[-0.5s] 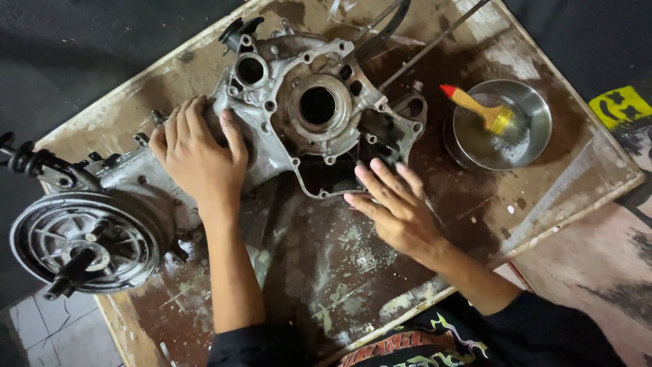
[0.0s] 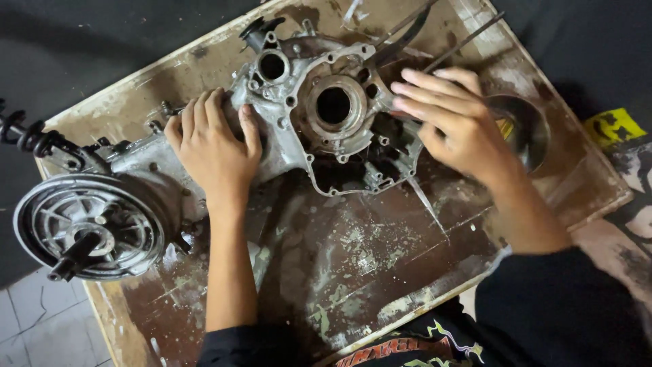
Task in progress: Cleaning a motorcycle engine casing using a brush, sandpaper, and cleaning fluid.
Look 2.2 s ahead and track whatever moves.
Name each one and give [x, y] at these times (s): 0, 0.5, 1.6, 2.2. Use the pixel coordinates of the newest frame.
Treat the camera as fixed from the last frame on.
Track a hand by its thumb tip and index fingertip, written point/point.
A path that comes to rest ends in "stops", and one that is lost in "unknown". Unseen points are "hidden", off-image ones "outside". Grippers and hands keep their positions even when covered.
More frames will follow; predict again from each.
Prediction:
small brown piece of sandpaper: hidden [405, 98] [387, 104] [394, 93]
right hand: [423, 102]/[402, 96] [414, 114]/[412, 106] [405, 116]/[402, 100] [379, 121]/[398, 85]

